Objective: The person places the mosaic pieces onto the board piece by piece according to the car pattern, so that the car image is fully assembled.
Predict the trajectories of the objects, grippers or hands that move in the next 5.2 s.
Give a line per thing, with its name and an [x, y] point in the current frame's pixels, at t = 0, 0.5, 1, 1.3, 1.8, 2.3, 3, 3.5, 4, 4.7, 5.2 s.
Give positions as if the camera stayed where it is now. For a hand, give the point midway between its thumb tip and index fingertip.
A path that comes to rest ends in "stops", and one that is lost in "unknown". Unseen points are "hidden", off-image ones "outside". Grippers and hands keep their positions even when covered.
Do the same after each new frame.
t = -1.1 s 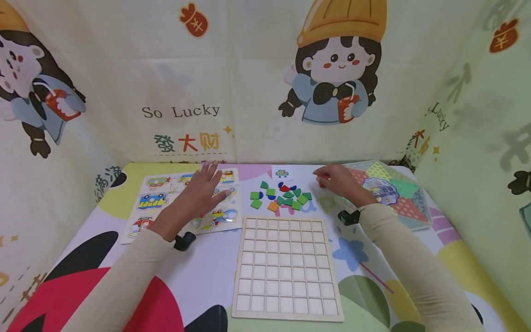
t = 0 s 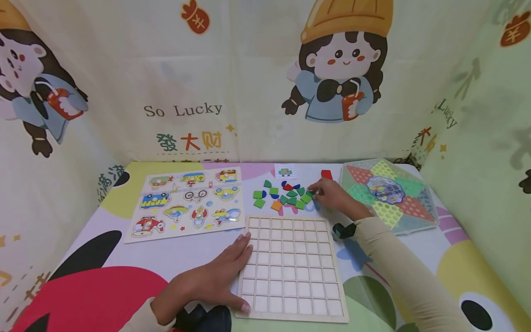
dark green quarter-circle tile: [310, 195] [311, 194] [315, 189] [315, 190] [313, 188] [308, 188] [292, 194] [286, 204] [283, 213] [273, 238] [273, 246]
right hand: [311, 194] [312, 195] [317, 190] [312, 190] [310, 188] [306, 189] [294, 196] [287, 208] [281, 217] [273, 239] [272, 248]

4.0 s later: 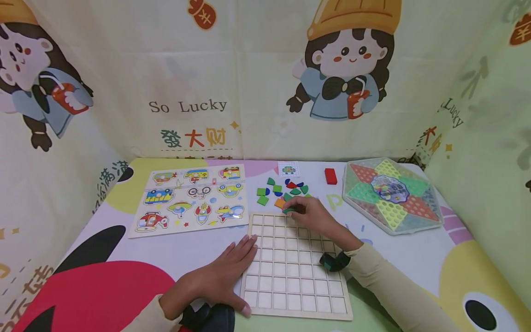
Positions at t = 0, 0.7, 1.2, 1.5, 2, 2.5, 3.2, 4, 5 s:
dark green quarter-circle tile: [287, 211] [277, 235] [276, 244] [277, 244] [278, 244] stops
right hand: [285, 214] [277, 237] [276, 245] [276, 247] [277, 246] [290, 217] [313, 197] [309, 198] [309, 201]

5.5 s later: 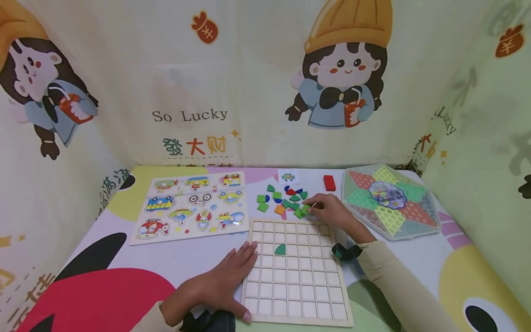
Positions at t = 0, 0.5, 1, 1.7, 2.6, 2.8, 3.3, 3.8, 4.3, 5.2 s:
light green square tile: [306, 209] [297, 222] [293, 239] [292, 247] stops
right hand: [306, 208] [298, 222] [293, 238] [291, 247] [293, 244] [292, 244] [294, 233] [299, 218] [309, 204] [307, 193]

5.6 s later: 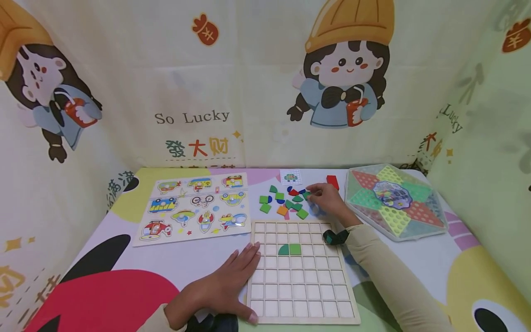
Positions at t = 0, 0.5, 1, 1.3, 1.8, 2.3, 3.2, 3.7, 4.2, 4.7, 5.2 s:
dark green quarter-circle tile: [307, 196] [307, 195] [310, 196] [309, 195] [315, 198] [311, 211] [304, 239] [305, 243] [306, 248] stops
right hand: [308, 194] [307, 197] [308, 200] [308, 200] [313, 196] [311, 211] [305, 238] [305, 242] [305, 247] stops

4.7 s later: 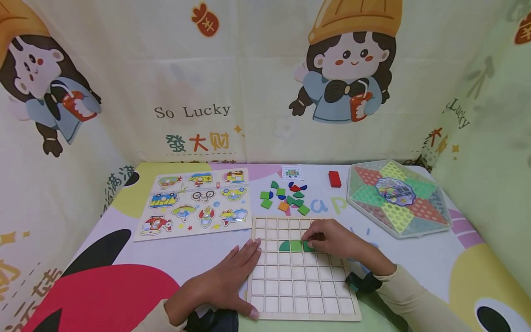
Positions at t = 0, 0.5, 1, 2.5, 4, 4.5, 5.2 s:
dark green quarter-circle tile: [299, 203] [299, 203] [299, 203] [299, 203] [299, 202] [293, 211] [285, 225]
right hand: [305, 246] [305, 246] [305, 236] [304, 203] [298, 202] [294, 211] [286, 226]

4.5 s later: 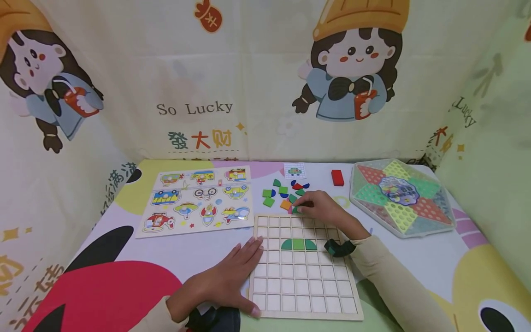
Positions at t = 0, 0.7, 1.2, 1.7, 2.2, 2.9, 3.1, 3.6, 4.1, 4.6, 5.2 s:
dark green quarter-circle tile: [295, 209] [288, 223] [278, 240] [272, 255] stops
right hand: [297, 210] [288, 225] [278, 241] [272, 257] [272, 259] [273, 258] [273, 255] [280, 236] [289, 223] [301, 213] [307, 206]

